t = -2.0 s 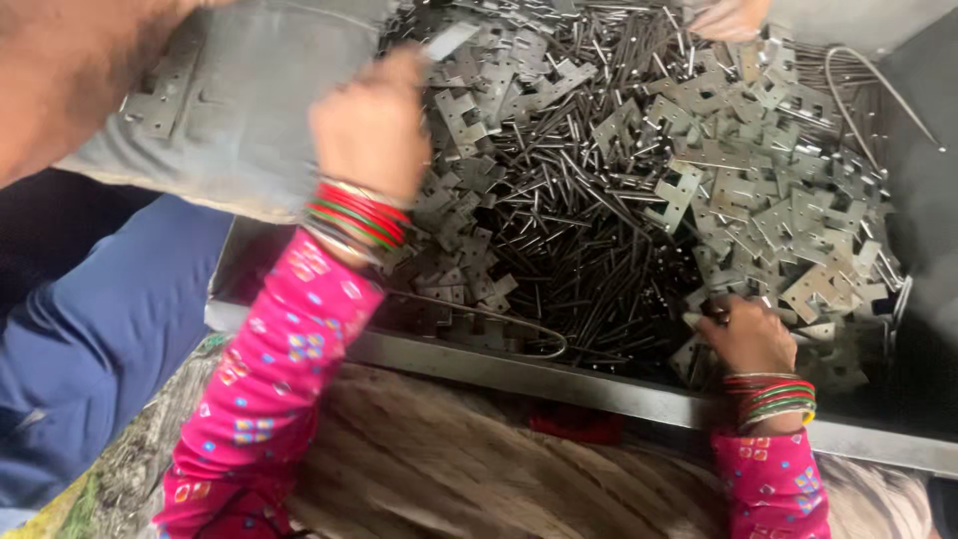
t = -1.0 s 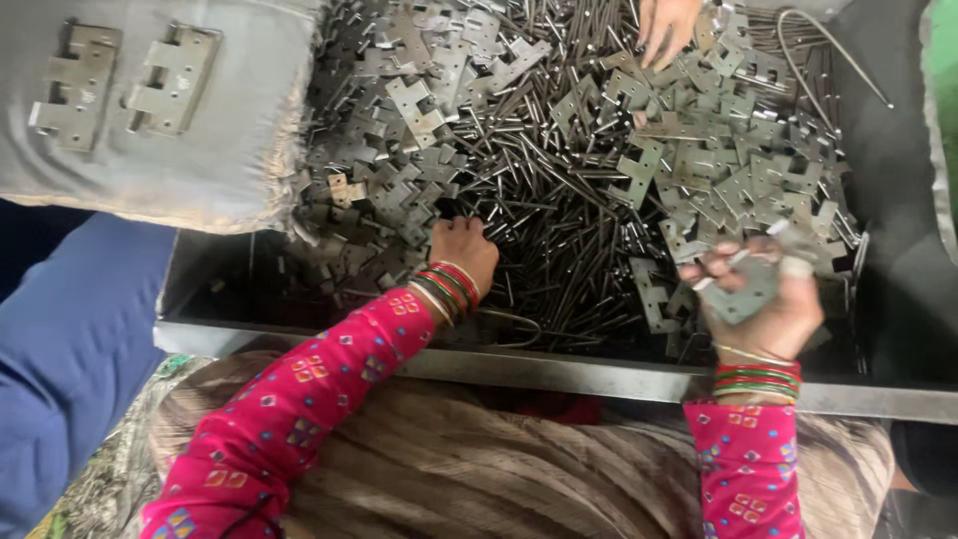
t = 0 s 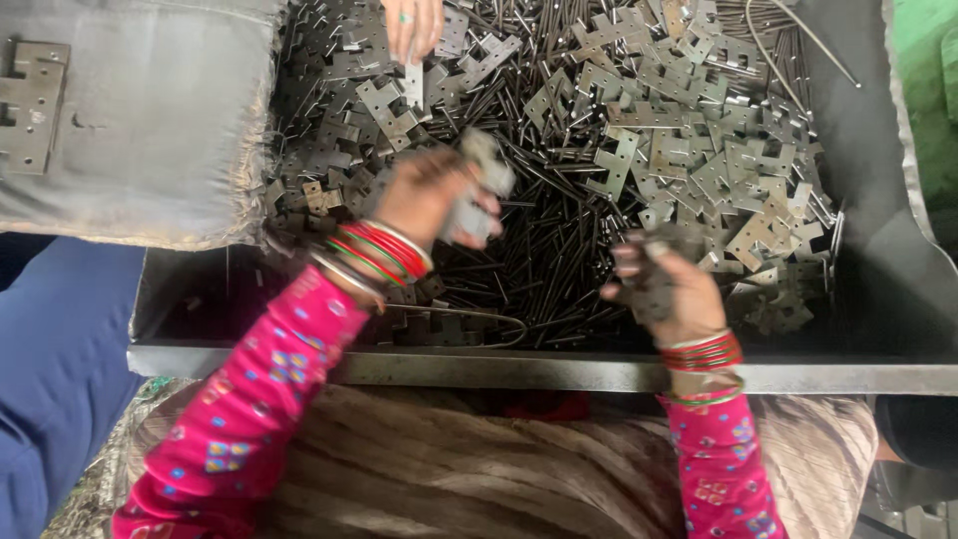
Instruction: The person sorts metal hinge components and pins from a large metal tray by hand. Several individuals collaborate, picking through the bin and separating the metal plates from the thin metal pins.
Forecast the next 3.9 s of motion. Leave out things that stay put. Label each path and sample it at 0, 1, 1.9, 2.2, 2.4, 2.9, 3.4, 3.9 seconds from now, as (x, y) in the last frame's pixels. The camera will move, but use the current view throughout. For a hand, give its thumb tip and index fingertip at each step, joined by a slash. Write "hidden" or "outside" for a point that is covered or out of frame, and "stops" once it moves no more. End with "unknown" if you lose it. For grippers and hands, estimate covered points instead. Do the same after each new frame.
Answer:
dull steel hinge leaf: (656, 277) hidden (130, 73) hidden hidden hidden hidden hidden
shiny steel hinge leaf: (479, 187) hidden (108, 79) hidden hidden hidden hidden hidden
dull steel hinge leaf: hidden (636, 278) (684, 273) (536, 275) (537, 283) (631, 265) (494, 196) hidden
left hand: (472, 175)/(482, 175) (176, 77)/(156, 53) (404, 203)/(399, 202) (456, 183)/(445, 179) (461, 173)/(460, 173) (465, 157)/(473, 155) (479, 222)/(487, 175) (168, 76)/outside
right hand: (656, 237)/(642, 235) (623, 288)/(639, 273) (714, 245)/(693, 227) (531, 283)/(544, 268) (537, 295)/(543, 275) (627, 239)/(609, 228) (577, 252)/(544, 236) (545, 288)/(531, 271)

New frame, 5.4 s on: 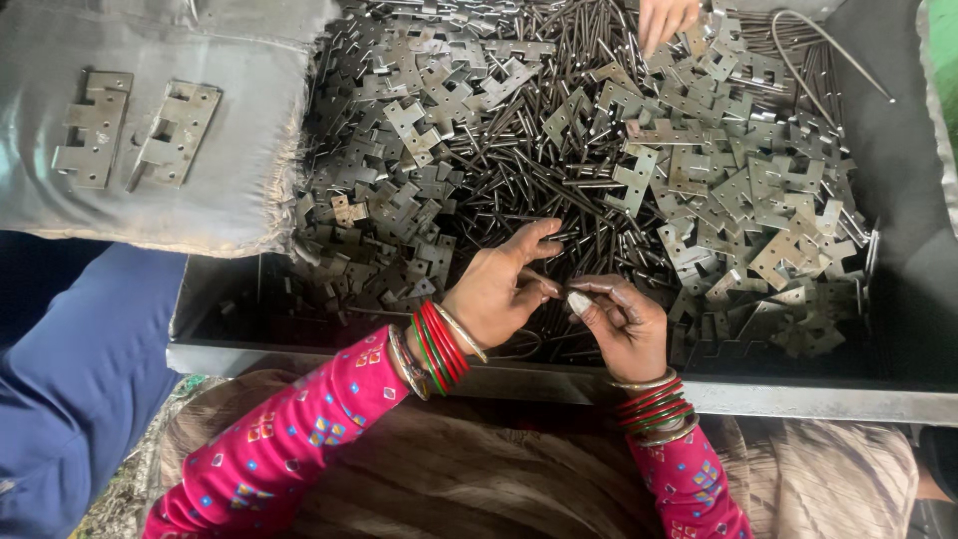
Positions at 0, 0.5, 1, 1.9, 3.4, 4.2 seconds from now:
U-shaped metal rod: (512, 337) (512, 337) (512, 337) (512, 337) (513, 316) (524, 269)
left hand: (533, 286)/(553, 220) (538, 291)/(565, 227) (559, 298)/(569, 237) (538, 292)/(549, 258) (481, 295)/(484, 276) (505, 270)/(520, 257)
right hand: (579, 303)/(579, 284) (596, 295)/(589, 285) (624, 292)/(610, 280) (807, 334)/(796, 314) outside (566, 318)/(587, 238)

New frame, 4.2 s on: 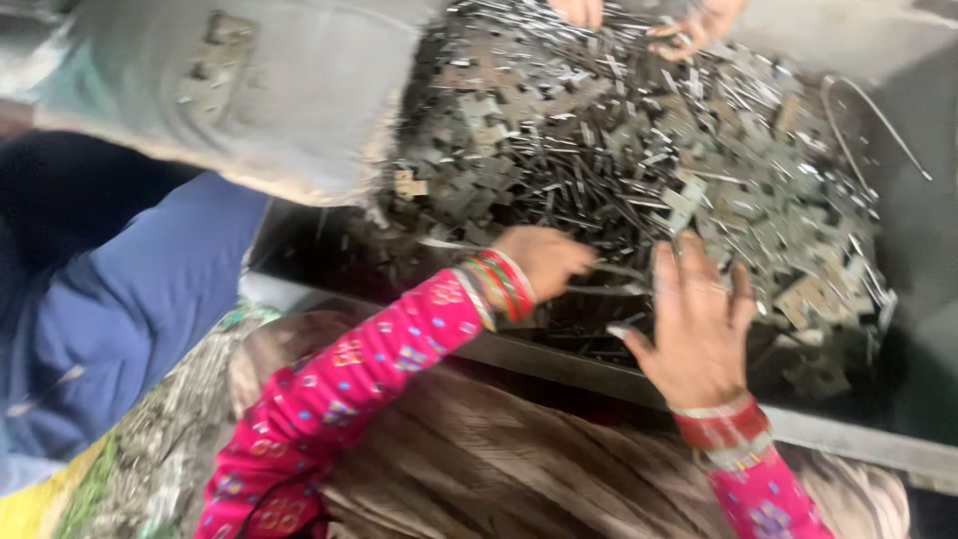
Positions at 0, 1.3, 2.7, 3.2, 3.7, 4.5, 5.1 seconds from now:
U-shaped metal rod: (591, 275) (520, 213) (572, 263) (621, 323) (860, 264) (874, 362) (775, 322)
left hand: (567, 274)/(585, 264) (429, 109)/(431, 101) (467, 201)/(464, 188) (499, 250)/(513, 212) (520, 255)/(527, 219) (513, 251)/(526, 215) (517, 245)/(528, 211)
right hand: (628, 329)/(671, 255) (583, 222)/(553, 192) (653, 262)/(616, 226) (698, 327)/(672, 272) (828, 313)/(869, 306) (882, 462)/(931, 416) (776, 366)/(822, 329)

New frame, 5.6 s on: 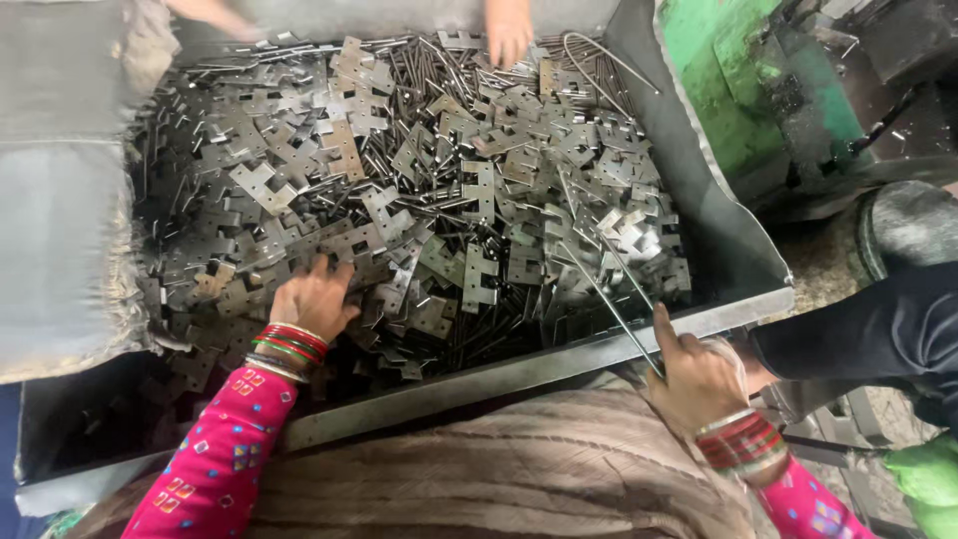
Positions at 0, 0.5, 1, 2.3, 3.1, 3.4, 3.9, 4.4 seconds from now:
U-shaped metal rod: (617, 296) (550, 292) (654, 252) stops
dull steel hinge leaf: hidden hidden (570, 263) (575, 245) (139, 258) outside stops
shiny steel hinge leaf: hidden hidden (365, 282) (359, 261) (32, 268) outside stops
dull steel hinge leaf: hidden hidden hidden hidden (570, 270) (548, 294) (567, 242) (526, 209)
left hand: (355, 309)/(343, 266) (351, 306)/(345, 263) (351, 310)/(348, 278) (362, 242)/(377, 241) outside (295, 251)/(263, 248) (416, 305)/(402, 279) (371, 267)/(374, 252)
right hand: (645, 371)/(663, 301) (608, 361)/(612, 297) (600, 286)/(614, 246) (581, 215)/(570, 220) (584, 278)/(580, 251) (564, 291)/(562, 278) (597, 210)/(570, 208) (522, 211)/(530, 197)

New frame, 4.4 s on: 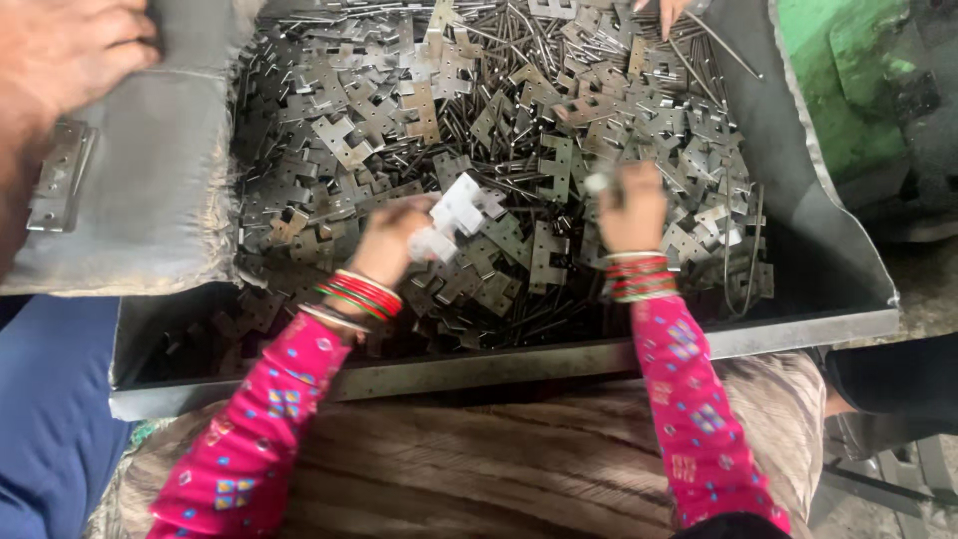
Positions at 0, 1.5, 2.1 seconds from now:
dull steel hinge leaf: (611, 186) (73, 180) (73, 180)
shiny steel hinge leaf: (448, 217) (33, 181) (33, 181)
left hand: (448, 228)/(451, 213) (438, 244)/(429, 234) (435, 230)/(437, 213)
right hand: (603, 188)/(614, 175) (679, 218)/(686, 216) (635, 218)/(627, 204)

